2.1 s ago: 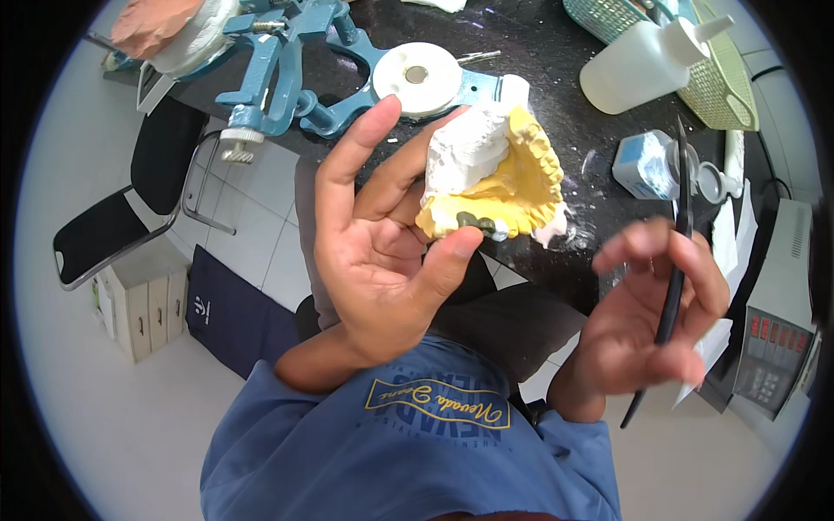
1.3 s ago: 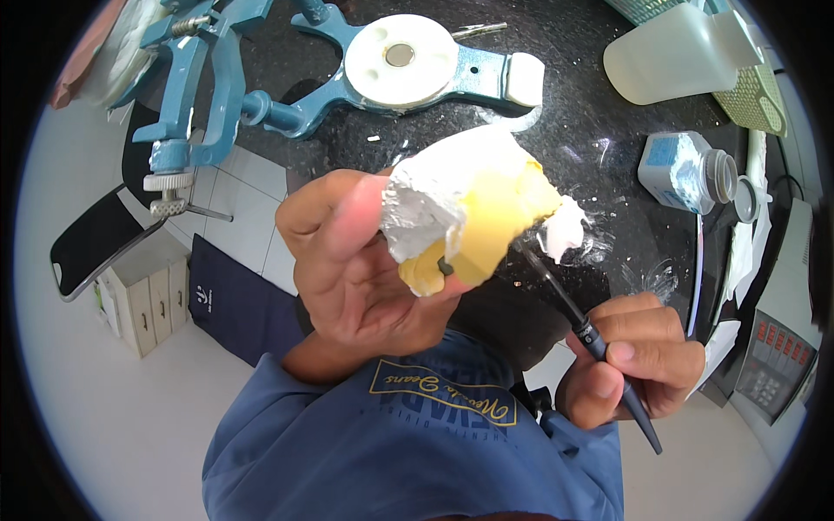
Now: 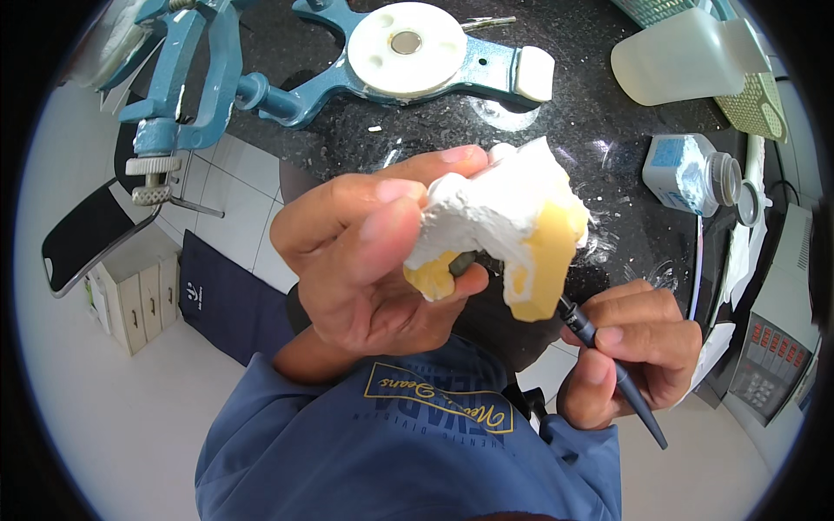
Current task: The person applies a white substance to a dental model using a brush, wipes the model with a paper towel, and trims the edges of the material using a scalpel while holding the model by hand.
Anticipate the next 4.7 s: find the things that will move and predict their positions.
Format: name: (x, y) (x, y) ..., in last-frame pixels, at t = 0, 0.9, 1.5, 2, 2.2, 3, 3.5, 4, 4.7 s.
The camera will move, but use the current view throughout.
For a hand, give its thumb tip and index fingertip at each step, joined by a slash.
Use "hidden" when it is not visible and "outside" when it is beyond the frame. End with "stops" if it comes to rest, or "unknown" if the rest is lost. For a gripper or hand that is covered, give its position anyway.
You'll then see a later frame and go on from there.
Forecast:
yellow dental model on white plaster base: (502, 224) (531, 220) (533, 219) (505, 215) (489, 204) (476, 204) (482, 191) (483, 189) (481, 165)
dark-handled fine brush: (593, 341) (589, 351) (583, 350) (593, 345) (604, 335) (601, 336) (585, 351) (579, 347) (579, 357)
left hand: (495, 252)/(402, 178) (501, 249)/(463, 236) (488, 282)/(388, 217) (500, 273)/(387, 173) (506, 279)/(383, 171) (489, 285)/(352, 155) (478, 274)/(312, 157) (475, 267)/(305, 158) (485, 248)/(378, 106)
right hand: (558, 349)/(609, 333) (557, 340)/(600, 342) (556, 346)/(595, 345) (563, 351)/(608, 344) (579, 353)/(631, 342) (577, 356)/(630, 339) (550, 366)/(601, 370) (551, 352)/(593, 357) (545, 364)/(593, 367)

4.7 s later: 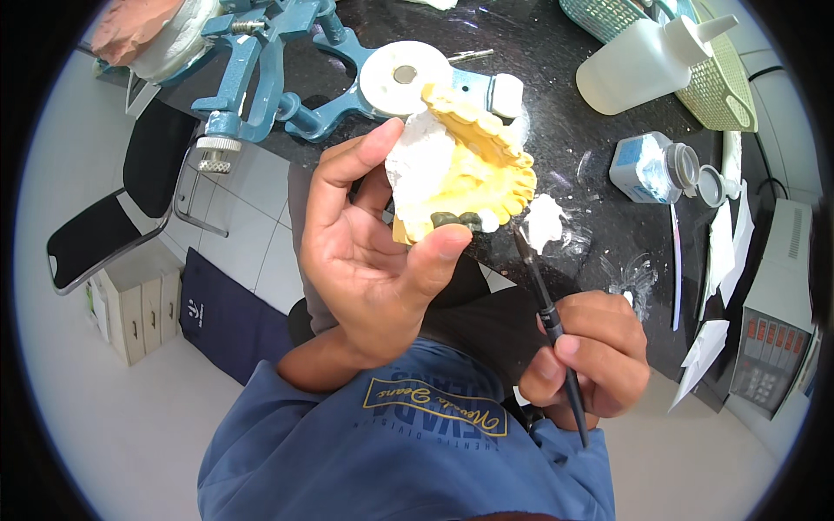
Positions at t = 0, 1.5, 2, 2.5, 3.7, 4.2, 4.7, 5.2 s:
yellow dental model on white plaster base: (459, 169) (640, 302) (630, 318) (601, 332) (631, 327) (614, 368) (610, 345) (631, 328)
dark-handled fine brush: (554, 331) (769, 314) (719, 412) (697, 409) (713, 425) (694, 404) (697, 408) (751, 334)
folded white paper towel: (719, 247) (751, 254) (681, 306) (639, 294) (683, 308) (630, 275) (630, 268) (707, 280)
left hand: (464, 234)/(378, 125) (621, 366)/(606, 238) (623, 370)/(596, 267) (625, 377)/(595, 266) (624, 384)/(600, 265) (622, 415)/(606, 280) (623, 388)/(600, 250) (643, 346)/(618, 271)
right hand: (524, 341)/(567, 337) (773, 273)/(773, 268) (702, 357)/(721, 336) (618, 385)/(663, 363) (713, 372)/(719, 341) (633, 426)/(655, 344) (671, 396)/(679, 319) (783, 291)/(779, 271)

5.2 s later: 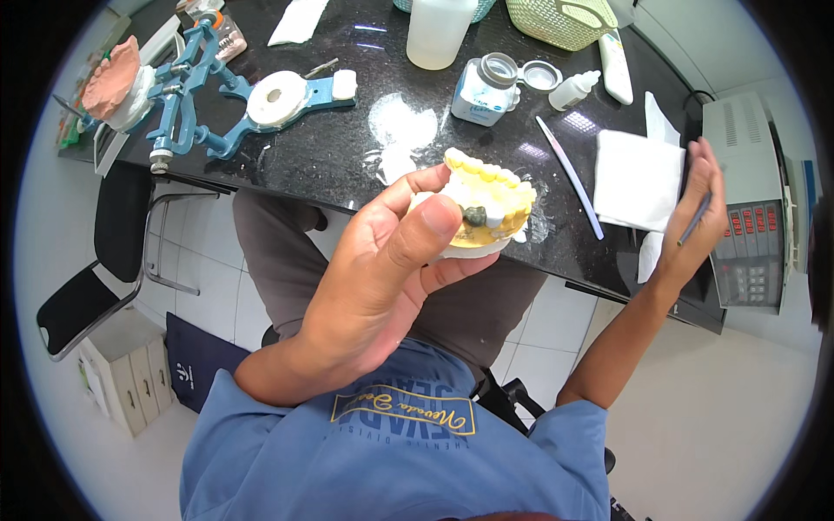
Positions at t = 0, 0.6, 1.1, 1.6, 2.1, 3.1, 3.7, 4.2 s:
yellow dental model on white plaster base: (480, 206) (429, 219) (444, 223) (462, 223) (464, 224) hidden hidden hidden
dark-handled fine brush: (697, 215) (608, 268) (597, 272) (597, 274) (597, 273) (559, 295) stops
left hand: (450, 191)/(469, 176) (444, 242)/(392, 162) (492, 241)/(382, 167) (514, 251)/(392, 176) (514, 267)/(395, 177) unknown
right hand: (708, 153)/(702, 144) (572, 252)/(578, 241) (563, 262)/(575, 252) (563, 263)/(573, 253) (566, 262)/(578, 254) (531, 307)/(566, 291) stops

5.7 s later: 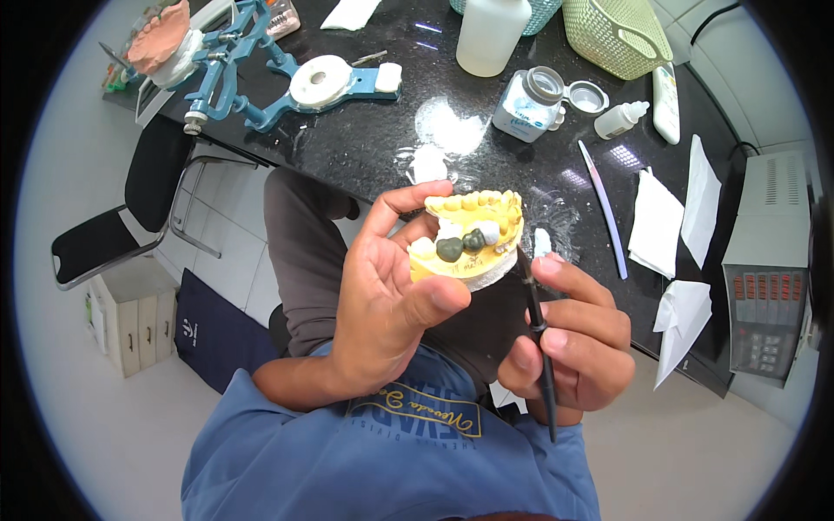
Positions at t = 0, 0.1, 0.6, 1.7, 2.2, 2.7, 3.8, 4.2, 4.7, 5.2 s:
yellow dental model on white plaster base: (469, 238) (469, 241) (464, 253) (465, 256) (475, 230) (482, 225) (493, 212) (500, 221) (500, 221) hidden
dark-handled fine brush: (540, 336) (532, 343) (521, 349) (632, 305) (612, 311) (612, 312) (631, 295) (606, 297) (598, 296) (595, 300)
left hand: (453, 297)/(444, 186) (468, 307)/(439, 182) (481, 323)/(432, 190) (428, 238)/(459, 190) (426, 182)/(469, 175) (505, 228)/(462, 175) (494, 230)/(472, 166) (508, 245)/(480, 173) (509, 249)/(479, 174) unknown
right hand: (501, 335)/(553, 333) (493, 337)/(544, 334) (486, 343)/(534, 339) (599, 285)/(609, 271) (581, 298)/(596, 286) (581, 301)/(597, 286) (613, 323)/(633, 289) (613, 314)/(622, 292) (606, 317)/(617, 294) (605, 321)/(614, 297)

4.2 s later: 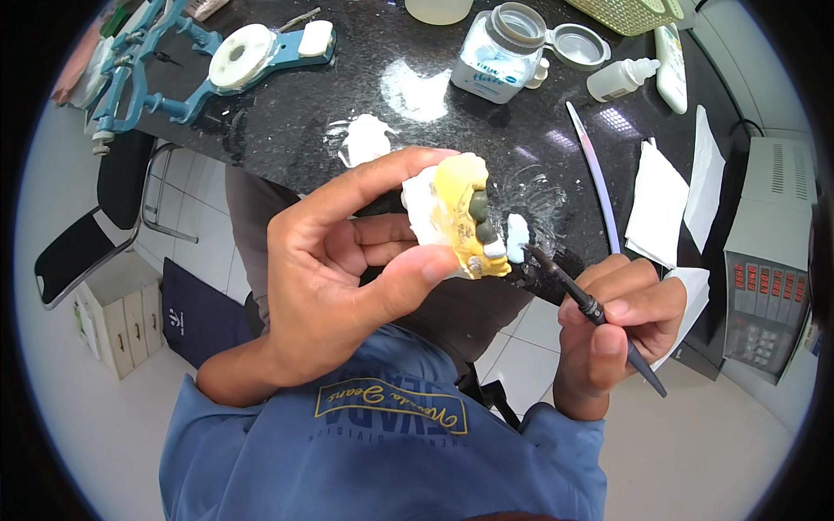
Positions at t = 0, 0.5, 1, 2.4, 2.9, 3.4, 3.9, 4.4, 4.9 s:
yellow dental model on white plaster base: (455, 215) (454, 216) hidden (460, 219) (460, 219) (458, 219) (427, 203) (432, 205) (434, 207)
dark-handled fine brush: (597, 314) (586, 315) (582, 319) (584, 316) (585, 316) (589, 317) (561, 310) (522, 320) (519, 320)
right hand: (603, 343)/(618, 304) (594, 349)/(611, 308) (591, 354)/(607, 312) (596, 351)/(610, 310) (595, 351)/(609, 310) (601, 354)/(618, 313) (503, 310)/(580, 297) (472, 308)/(534, 295) (468, 310)/(531, 294)

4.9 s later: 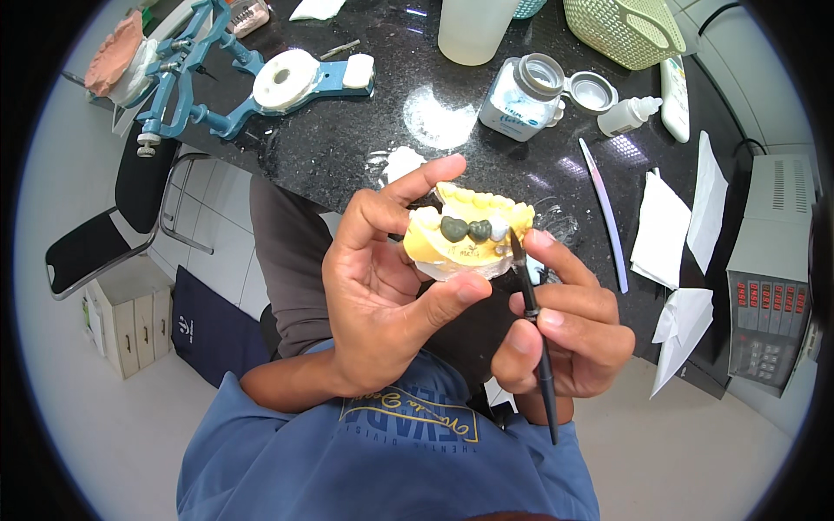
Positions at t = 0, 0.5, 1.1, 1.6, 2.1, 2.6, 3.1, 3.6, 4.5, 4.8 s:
yellow dental model on white plaster base: (467, 233) (467, 231) (458, 225) (515, 241) (512, 241) (536, 291) (528, 298) (533, 282) (391, 230) (293, 149)
dark-handled fine brush: (537, 331) (574, 334) (637, 306) (678, 286) (692, 281) (709, 344) (685, 370) (710, 349) (520, 302) (376, 180)
folded white paper towel: (661, 231) (661, 231) (661, 231) (657, 223) (682, 193) (598, 231) (551, 239) (607, 204) (678, 173) (678, 173)
left hand: (480, 282)/(417, 226) (478, 279)/(423, 220) (452, 263)/(420, 162) (517, 306)/(469, 223) (528, 309)/(484, 236) (520, 341)/(500, 240) (513, 349)/(493, 254) (516, 331)/(501, 236) (390, 304)/(357, 197) (256, 219)/(263, 116)
right hand: (493, 322)/(547, 308) (539, 333)/(601, 303) (616, 283)/(622, 260) (652, 253)/(676, 222) (689, 227)/(696, 209) (677, 284)/(641, 260) (628, 338)/(597, 302) (692, 268)/(658, 240) (392, 341)/(463, 103) (322, 207)/(321, 44)

